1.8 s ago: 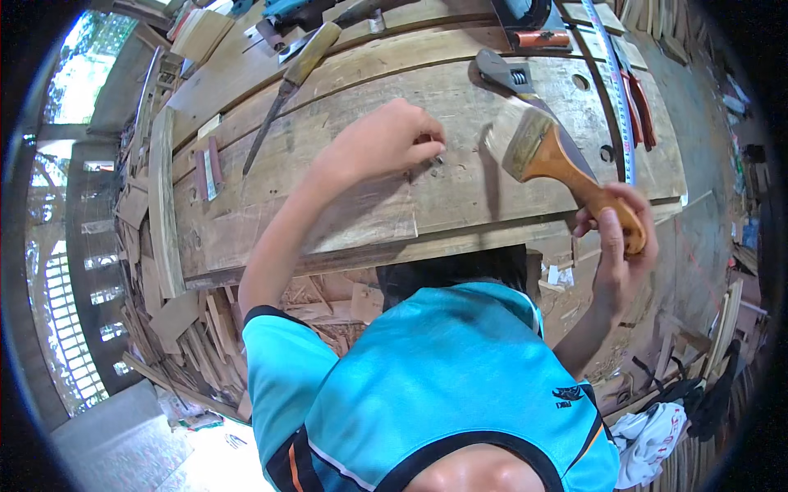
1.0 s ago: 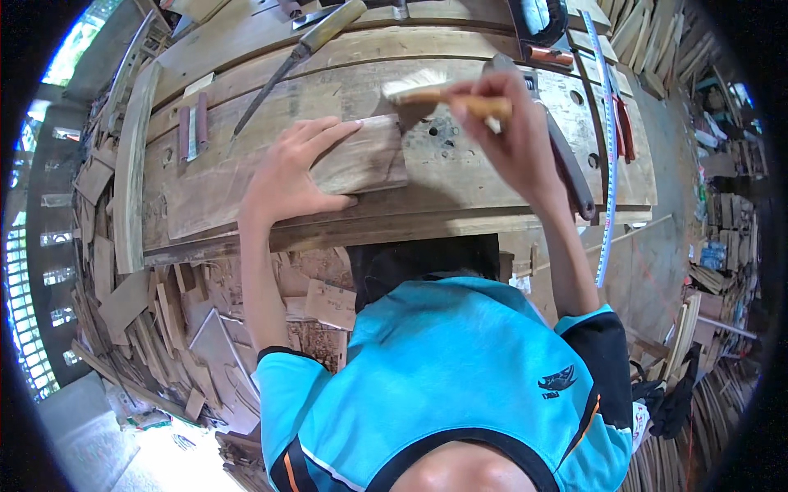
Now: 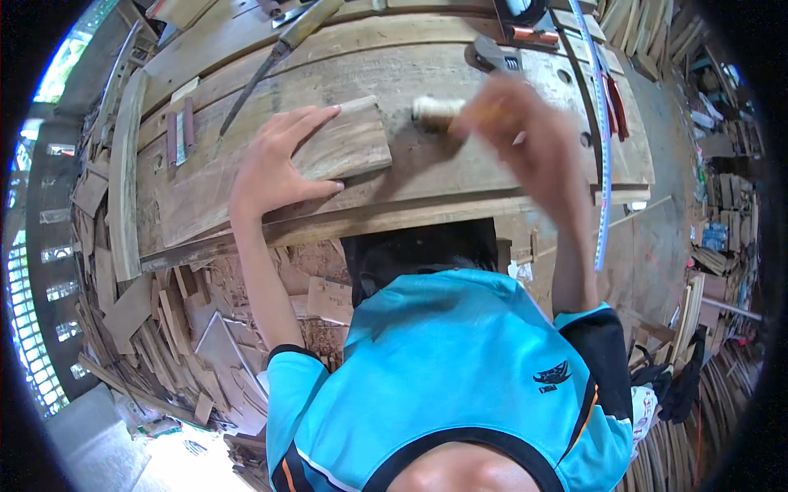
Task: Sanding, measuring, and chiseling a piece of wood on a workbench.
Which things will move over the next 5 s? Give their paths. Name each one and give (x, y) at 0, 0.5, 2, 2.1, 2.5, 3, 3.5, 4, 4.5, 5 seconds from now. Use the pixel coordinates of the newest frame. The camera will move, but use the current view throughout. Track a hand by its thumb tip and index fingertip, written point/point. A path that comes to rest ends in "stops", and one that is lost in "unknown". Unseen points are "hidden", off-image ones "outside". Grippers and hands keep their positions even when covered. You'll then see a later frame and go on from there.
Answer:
wooden-handled paintbrush: (465, 114) (539, 39) (442, 50) (448, 47) (441, 80) (446, 69) (436, 57) stops
flat wooden plank: (271, 166) (308, 161) (358, 148) (362, 143) (387, 142) (407, 124) (374, 107) (362, 102) (356, 116) (384, 105)
metal file with pale wooden handle: (276, 54) (276, 54) (276, 54) (276, 54) (276, 54) (276, 54) (277, 53) (282, 18) (272, 14) (272, 14)
black hand sander with orange clamps: (527, 12) (527, 12) (527, 12) (527, 12) (527, 12) (527, 12) (527, 12) (527, 12) (527, 12) outside
left hand: (330, 180)/(336, 108) (382, 187)/(386, 100) (248, 177)/(236, 160) (247, 173)/(236, 156) (277, 92)/(272, 78) (298, 58)/(292, 45) (266, 60)/(266, 63) (270, 29)/(263, 35) (258, 29)/(254, 33) (266, 48)/(263, 58)
right hand: (466, 137)/(479, 105) (567, 23)/(563, 22) (486, 31)/(502, 39) (483, 37)/(499, 43) (473, 112)/(478, 97) (478, 101)/(482, 83) (450, 218)/(431, 157) (446, 208)/(422, 155) (450, 106)/(452, 52) (515, 17)/outside

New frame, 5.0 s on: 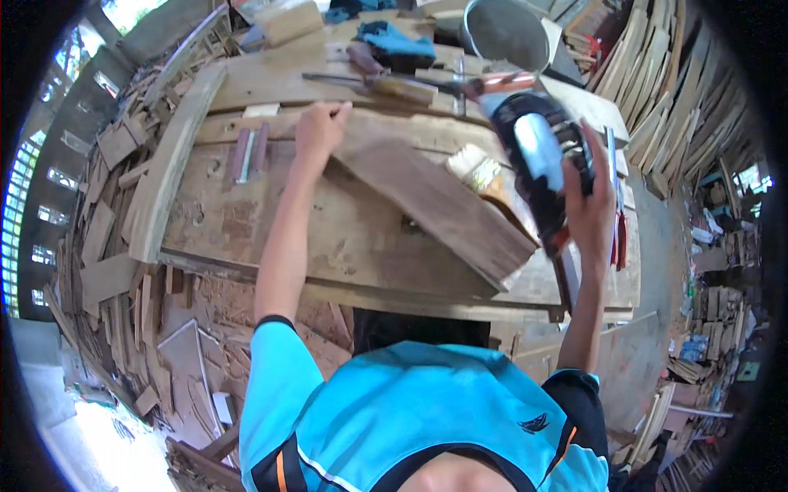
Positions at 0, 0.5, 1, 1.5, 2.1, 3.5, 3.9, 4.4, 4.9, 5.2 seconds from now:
flat wooden plank: (425, 197) (416, 202) (428, 196) (435, 203) (431, 203) (408, 210) (402, 199) (419, 219) (416, 225) (410, 221)
black hand sander with orange clamps: (537, 154) (425, 197) (415, 167) (431, 210) (427, 199) (451, 256) (453, 284) (426, 235) (373, 175) (349, 137)
left hand: (343, 108)/(335, 115) (358, 100)/(348, 101) (366, 102)/(365, 102) (388, 112)/(381, 112) (386, 108)/(379, 107) (371, 112)/(377, 115) (364, 106)/(371, 110) (385, 205)/(410, 172) (323, 172)/(323, 141) (342, 125)/(331, 97)
right hand: (560, 162)/(573, 128) (448, 203)/(437, 147) (430, 176)/(414, 121) (453, 215)/(430, 161) (448, 198)/(429, 142) (473, 269)/(457, 203) (477, 298)/(454, 238) (476, 299)/(523, 235) (455, 321)/(507, 265) (453, 317)/(498, 267)

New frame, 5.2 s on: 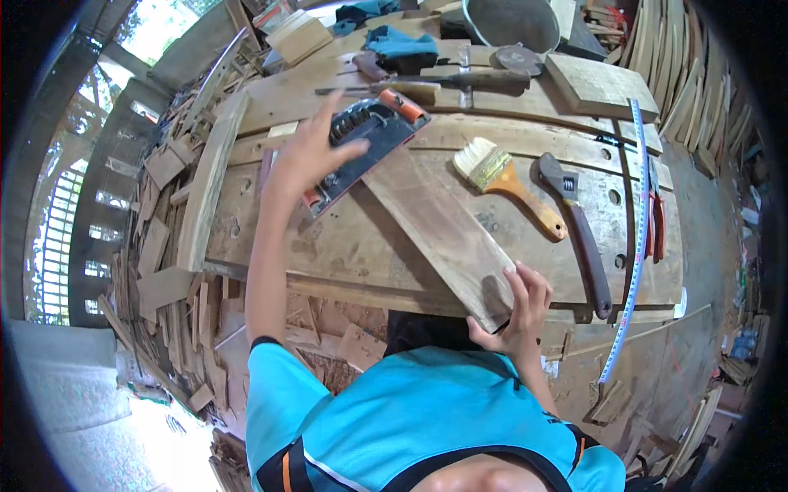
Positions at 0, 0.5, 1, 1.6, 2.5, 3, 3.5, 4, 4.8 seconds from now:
flat wooden plank: (428, 221) (434, 226) (422, 221) (426, 216) (436, 225) (441, 231) (439, 230) (450, 236) (447, 235)
black hand sander with orange clamps: (362, 145) (357, 162) (334, 142) (435, 248) (433, 243) (409, 192) (385, 166) (403, 205) (381, 182)
left hand: (350, 136)/(337, 110) (372, 127)/(362, 111) (360, 119)/(357, 96) (440, 216)/(446, 182) (421, 215)/(429, 178) (401, 160)/(415, 127) (382, 142)/(400, 109) (411, 176)/(425, 139) (394, 168)/(411, 133)

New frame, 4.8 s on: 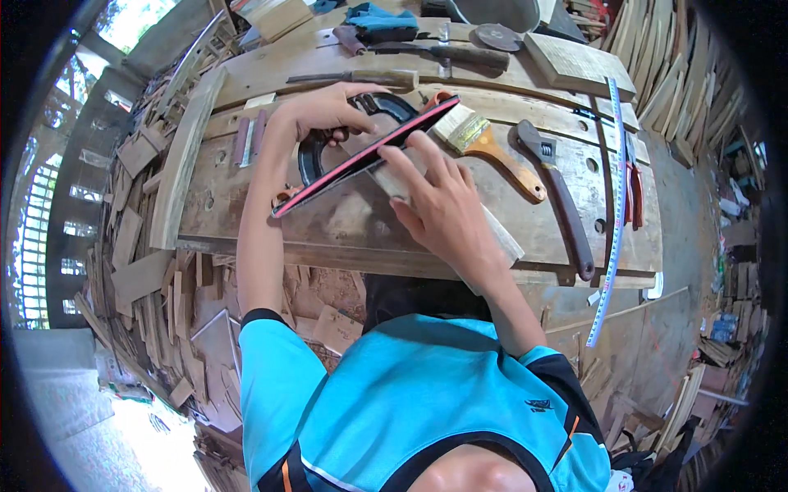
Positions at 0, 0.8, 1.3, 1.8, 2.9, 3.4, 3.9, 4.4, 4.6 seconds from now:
flat wooden plank: (425, 197) (425, 197) (425, 197) (417, 187) (419, 198) (400, 181) (399, 183) (410, 180) (406, 182)
black hand sander with orange clamps: (359, 148) (342, 138) (356, 148) (344, 126) (392, 164) (273, 98) (280, 60) stops
folded piece of sandpaper: (348, 39) (348, 39) (348, 39) (348, 39) (348, 39) (348, 39) (343, 50) (392, 131) (402, 179)
left hand: (374, 130)/(391, 99) (356, 114)/(369, 101) (360, 119)/(372, 115) (335, 104)/(345, 72) (390, 166)/(419, 144) (276, 75)/(273, 56) (330, 43)/(322, 28) (382, 140)/(384, 118) (407, 196)/(390, 192)
right hand: (406, 203)/(388, 150) (400, 217)/(394, 149) (397, 232)/(375, 168) (458, 286)/(497, 209) (468, 285)/(507, 229) (465, 284)/(501, 229) (466, 291)/(496, 238) (466, 287)/(491, 235) (466, 286)/(487, 236)

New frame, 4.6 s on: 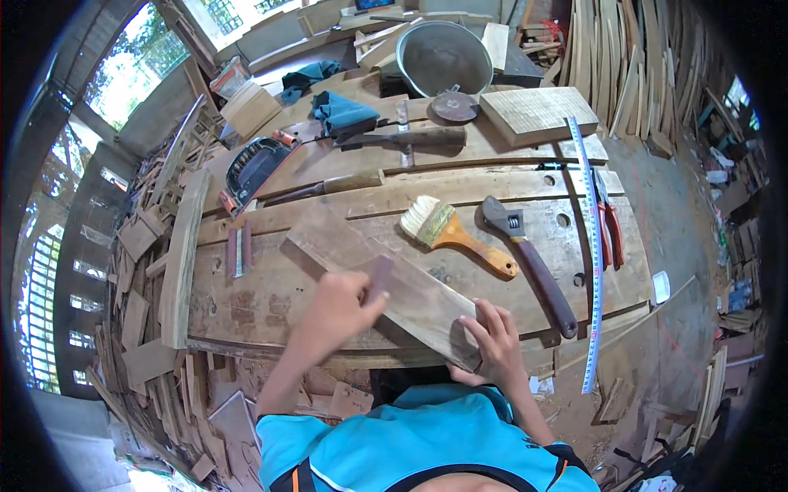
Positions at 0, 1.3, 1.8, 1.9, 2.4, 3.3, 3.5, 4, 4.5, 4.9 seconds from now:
flat wooden plank: (382, 284) (375, 286) (390, 288) (384, 285) (374, 287) (380, 294) (372, 285) (384, 289) (386, 294) (395, 300)
folded piece of sandpaper: (378, 279) (440, 305) (325, 221) (409, 261) (431, 291) (314, 253) (399, 279) (413, 278) (360, 253) (289, 241)
left hand: (384, 297)/(369, 294) (409, 307)/(402, 263) (377, 275)/(363, 240) (424, 321)/(416, 272) (423, 320)/(418, 275) (362, 314)/(355, 275) (420, 330)/(407, 282) (437, 332)/(420, 284) (403, 302)/(383, 255) (326, 268)/(304, 233)
right hand: (454, 364)/(465, 319) (451, 363)/(471, 313) (461, 363)/(479, 318) (459, 360)/(479, 315) (453, 364)/(476, 317) (449, 371)/(463, 324) (450, 364)/(468, 319) (453, 357)/(475, 326) (445, 358)/(480, 332) (443, 361)/(484, 329)

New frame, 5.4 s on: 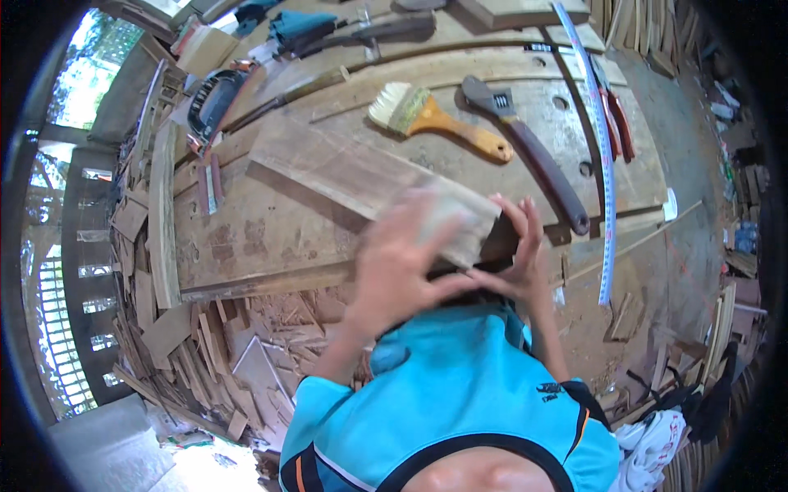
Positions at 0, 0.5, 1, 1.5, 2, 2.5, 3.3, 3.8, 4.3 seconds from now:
flat wooden plank: (369, 182) (363, 180) (362, 176) (383, 192) (387, 193) (380, 186) (392, 197) (389, 187) (380, 185)
folded piece of sandpaper: (448, 225) (478, 239) (342, 161) (248, 125) (310, 137) (451, 209) (279, 126) (377, 159) (501, 241)
left hand: (461, 272)/(446, 213) (492, 312)/(487, 244) (383, 214)/(359, 156) (305, 174)/(278, 120) (356, 199)/(336, 142) (458, 286)/(458, 208) (340, 176)/(315, 128) (406, 218)/(389, 159) (517, 321)/(519, 244)
right hand: (464, 270)/(520, 199) (459, 265)/(504, 219) (459, 264)/(495, 217) (520, 296)/(544, 244) (508, 280)/(529, 241) (505, 280)/(521, 234) (499, 275)/(512, 234) (508, 272)/(516, 230) (514, 273)/(518, 231)

